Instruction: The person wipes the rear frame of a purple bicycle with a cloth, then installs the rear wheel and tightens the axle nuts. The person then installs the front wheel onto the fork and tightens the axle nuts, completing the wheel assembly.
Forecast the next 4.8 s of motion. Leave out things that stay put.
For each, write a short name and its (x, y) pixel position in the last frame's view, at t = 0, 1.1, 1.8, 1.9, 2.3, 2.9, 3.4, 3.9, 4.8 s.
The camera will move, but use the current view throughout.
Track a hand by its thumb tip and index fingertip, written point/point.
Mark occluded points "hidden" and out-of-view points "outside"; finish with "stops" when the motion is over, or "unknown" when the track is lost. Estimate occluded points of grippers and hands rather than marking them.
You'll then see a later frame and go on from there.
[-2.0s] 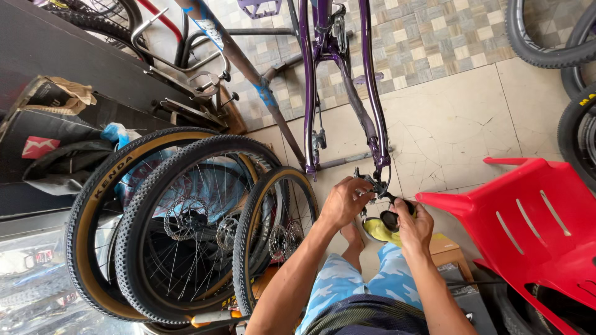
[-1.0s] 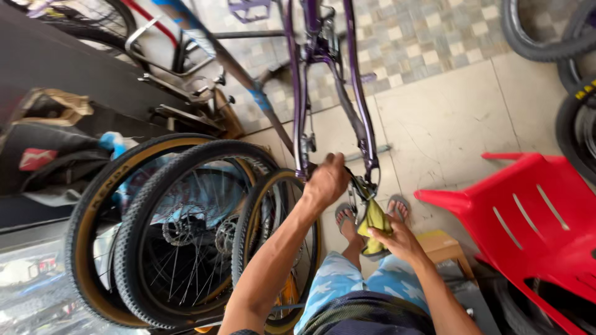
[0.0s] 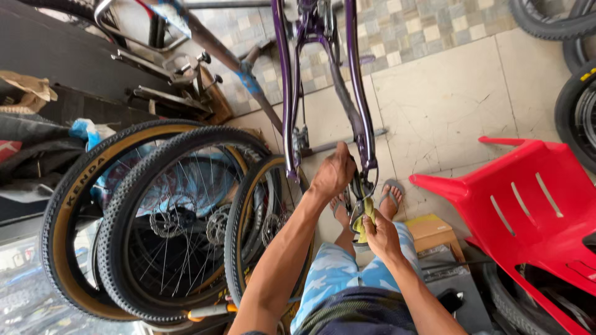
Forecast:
yellow-green cloth: (363, 217) (374, 211) (464, 168) (427, 139) (317, 145) (309, 147) (302, 151) (284, 138) (370, 130)
left hand: (351, 159)/(345, 152) (354, 178)/(353, 170) (254, 178)/(254, 167) (249, 161)/(249, 148) (288, 117)/(295, 114) (280, 139)/(278, 143) (277, 128)/(276, 138) (257, 116)/(262, 124) (296, 117)/(289, 120)
right hand: (364, 216)/(364, 213) (378, 208)/(381, 202) (462, 184)/(461, 155) (415, 160)/(422, 129) (304, 143)/(302, 132) (319, 151)/(327, 141) (316, 147)/(322, 146) (307, 145)/(316, 146) (369, 130)/(383, 116)

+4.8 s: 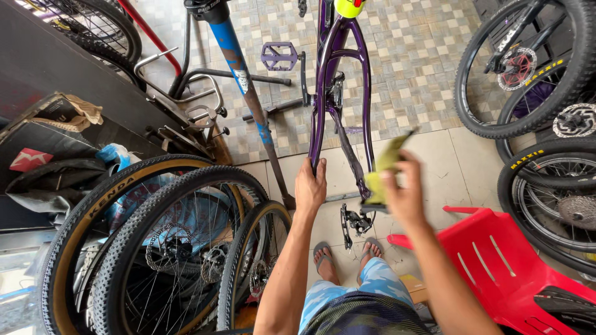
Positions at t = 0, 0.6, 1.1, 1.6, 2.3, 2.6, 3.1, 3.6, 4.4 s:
yellow-green cloth: (384, 172) (341, 50) (360, 157) (301, 86) (309, 75) (334, 35) (355, 45) (361, 102) (541, 227)
left hand: (324, 162)/(316, 165) (323, 158)/(315, 169) (323, 162)/(315, 169) (323, 173)/(322, 169) (325, 175)/(317, 164) (327, 175)/(320, 164) (325, 175)/(318, 163) (316, 178)/(311, 164) (358, 144)/(354, 142)
right hand: (383, 172)/(393, 163) (349, 18)/(359, 17) (369, 153)/(382, 159) (308, 90)/(309, 69) (317, 85)/(316, 67) (342, 53)/(347, 29) (362, 41)/(372, 38) (361, 125)/(371, 114) (514, 244)/(527, 243)

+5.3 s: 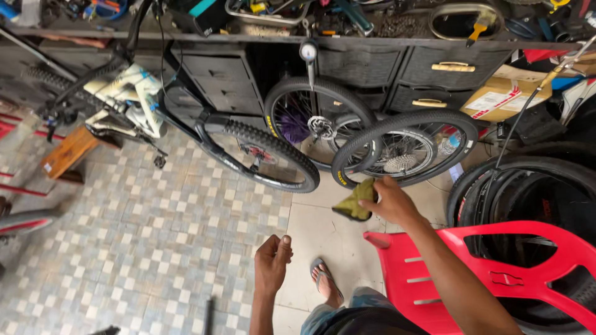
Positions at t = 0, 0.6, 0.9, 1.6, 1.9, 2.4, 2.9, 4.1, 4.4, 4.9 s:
yellow-green cloth: (358, 201) outside outside outside hidden hidden hidden hidden hidden hidden
black Maxxis rear wheel with cassette: (405, 151) (405, 151) (405, 151) (385, 164) (391, 168) (424, 187) (359, 246) outside outside outside
left hand: (287, 236)/(288, 253) (314, 168)/(312, 172) (311, 148)/(308, 150) (305, 189)/(303, 194) (316, 207)/(311, 211) (321, 287)/(318, 288) (355, 314)/(331, 304) outside outside outside
right hand: (362, 205)/(374, 193) (365, 10)/outside (347, 12)/(350, 1) (383, 166)/(374, 150) (398, 169)/(392, 154) (449, 186)/(448, 165) (382, 252)/(361, 248) outside outside outside

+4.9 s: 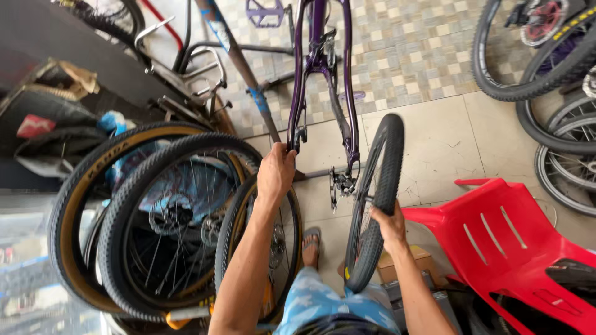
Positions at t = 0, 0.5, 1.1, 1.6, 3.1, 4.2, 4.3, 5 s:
black Maxxis rear wheel with cassette: (374, 203) (317, 218) (300, 205) (297, 215) (320, 196) (317, 191) (320, 191) (285, 197)
left hand: (294, 150)/(285, 147) (288, 148)/(282, 143) (301, 213)/(305, 201) (310, 213)/(309, 188) (318, 128)/(321, 117) (342, 65)/(344, 83) (330, 78)/(322, 73) (302, 127)/(298, 132)
right hand: (372, 208)/(380, 197) (314, 228)/(325, 215) (306, 199)/(314, 188) (361, 171)/(368, 162) (339, 186)/(344, 179) (371, 171)/(347, 145) (377, 158)/(350, 140) (381, 142)/(346, 139)

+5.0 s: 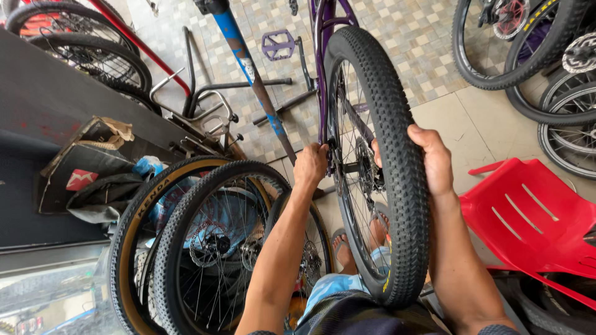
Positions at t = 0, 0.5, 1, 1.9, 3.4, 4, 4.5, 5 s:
black Maxxis rear wheel with cassette: (374, 167) (375, 164) (372, 155) (386, 167) stops
left hand: (325, 145)/(321, 152) (311, 172)/(326, 181) (322, 167)/(324, 168) (325, 167)/(326, 165) (328, 163)/(330, 162) (315, 169)/(317, 167) (314, 167)/(317, 168) (317, 158)/(320, 160)
right hand: (415, 130)/(383, 136) (425, 144)/(388, 146) (424, 142)/(386, 155) (414, 137)/(401, 146) (380, 142)/(390, 143) stops

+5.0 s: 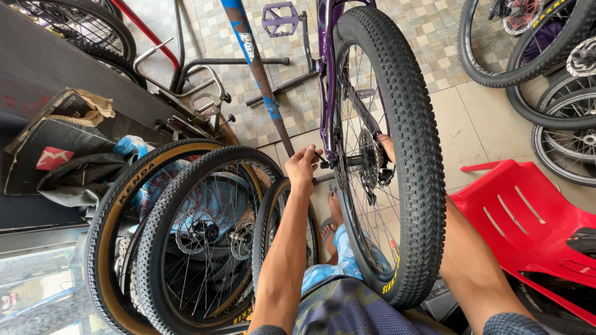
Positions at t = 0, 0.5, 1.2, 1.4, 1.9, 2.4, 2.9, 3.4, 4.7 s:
black Maxxis rear wheel with cassette: (386, 158) (385, 156) (383, 157) (386, 158) (382, 159) (382, 159) (382, 166) (397, 210) (402, 215)
left hand: (311, 146)/(314, 148) (298, 155)/(316, 153) (295, 163)/(321, 164) (305, 160)/(328, 177) (293, 166)/(319, 169) (319, 161)/(320, 165) (321, 158)/(322, 159) (321, 157)/(321, 159) (317, 150)/(317, 157)
right hand: (380, 137)/(393, 130) (384, 140)/(388, 137) (383, 136)/(389, 135) (382, 136)/(388, 135) (381, 138)/(387, 135) (378, 135)/(390, 126) (392, 160)/(451, 89) (399, 180)/(426, 105) (414, 206)/(438, 137)

